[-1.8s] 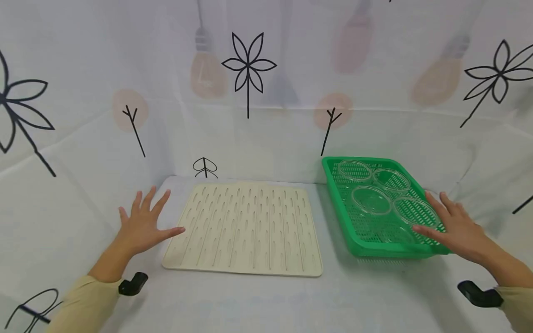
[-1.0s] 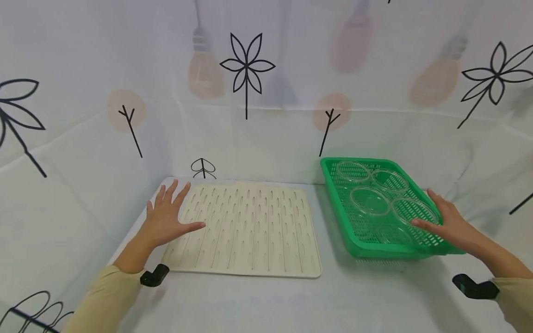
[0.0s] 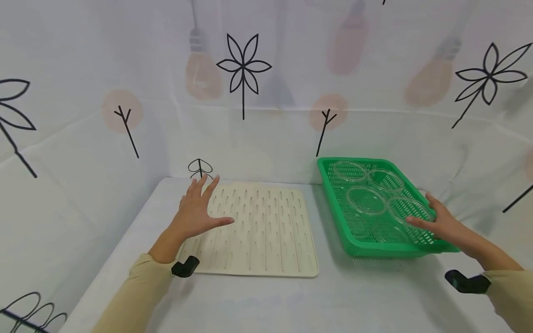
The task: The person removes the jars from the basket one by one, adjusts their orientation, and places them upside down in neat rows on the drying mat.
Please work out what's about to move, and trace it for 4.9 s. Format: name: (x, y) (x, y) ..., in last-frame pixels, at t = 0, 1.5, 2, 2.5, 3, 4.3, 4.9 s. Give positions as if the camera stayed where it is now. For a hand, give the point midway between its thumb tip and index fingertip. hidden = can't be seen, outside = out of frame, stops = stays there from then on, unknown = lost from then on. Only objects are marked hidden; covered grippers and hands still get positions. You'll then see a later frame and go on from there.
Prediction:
clear plastic jar: (401, 224) (410, 213) (414, 202) (417, 193) (409, 185) (335, 178) (323, 182)
right hand: (429, 206) (438, 204) (445, 190) (446, 179) (431, 168) (351, 162) (330, 167)

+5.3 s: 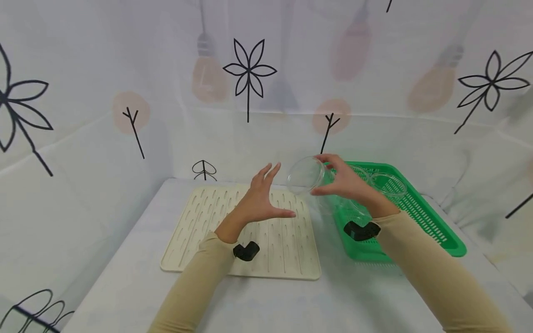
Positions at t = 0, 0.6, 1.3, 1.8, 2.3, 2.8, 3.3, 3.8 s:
clear plastic jar: (318, 183) (300, 186) (294, 184) (289, 183) (286, 180) stops
left hand: (295, 188) (294, 186) (290, 185) (283, 184) (274, 181) stops
right hand: (321, 174) (301, 182) (300, 174) (312, 163) (312, 172) (309, 187) (303, 194) (304, 192)

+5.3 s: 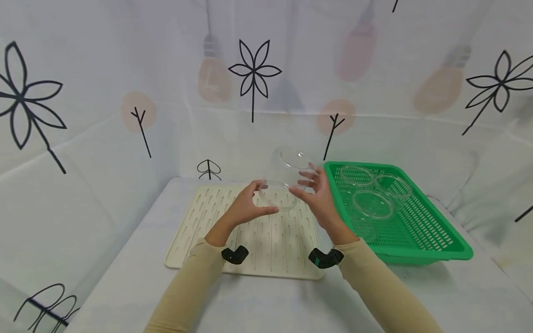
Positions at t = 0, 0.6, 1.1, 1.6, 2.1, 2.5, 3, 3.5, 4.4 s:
clear plastic jar: (286, 179) (284, 174) (280, 175) (274, 176) (264, 177) (254, 178) (241, 183) (234, 190) (233, 187)
left hand: (279, 196) (262, 205) (239, 220) (211, 236) (191, 248) stops
right hand: (309, 177) (306, 172) (302, 172) (292, 173) (279, 173) (267, 173) (254, 178) (249, 190) (250, 195)

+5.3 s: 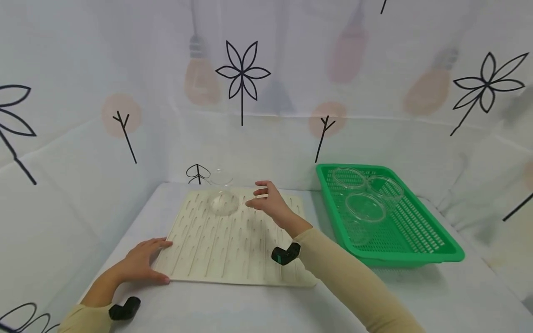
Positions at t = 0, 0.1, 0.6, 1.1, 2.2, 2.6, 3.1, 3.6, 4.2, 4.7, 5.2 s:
right hand: (258, 193) (262, 192) (275, 188) (295, 179) (338, 176) (357, 177) (373, 184) (383, 196) (382, 213) (376, 210) (378, 202)

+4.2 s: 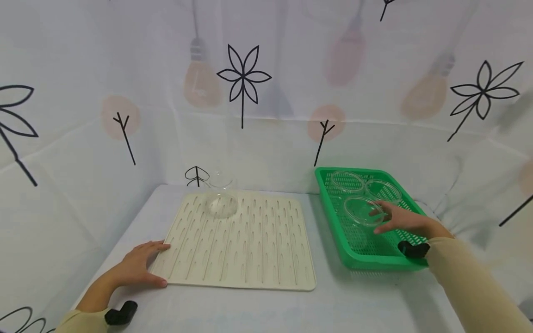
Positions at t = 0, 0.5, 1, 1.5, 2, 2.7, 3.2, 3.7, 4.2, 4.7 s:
clear plastic jar: (360, 224) (359, 221) (360, 217) (366, 206) (365, 198) (359, 193) (350, 193) (335, 192) (321, 191) (307, 195)
right hand: (381, 217) (375, 214) (376, 205) (379, 192) (375, 186) (365, 181) (353, 183) (338, 184) (323, 186) (308, 190)

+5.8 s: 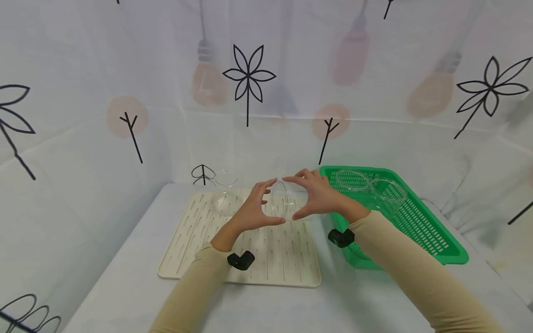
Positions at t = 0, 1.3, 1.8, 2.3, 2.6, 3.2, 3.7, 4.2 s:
clear plastic jar: (291, 200) (287, 197) (290, 196) (288, 195) (288, 191) (282, 190) (278, 188) (280, 181)
left hand: (288, 200) (273, 199) (273, 199) (274, 200) (274, 202) (277, 209) (272, 207) (254, 216)
right hand: (295, 199) (317, 195) (310, 212) (311, 207) (311, 201) (304, 192) (298, 187) (299, 182)

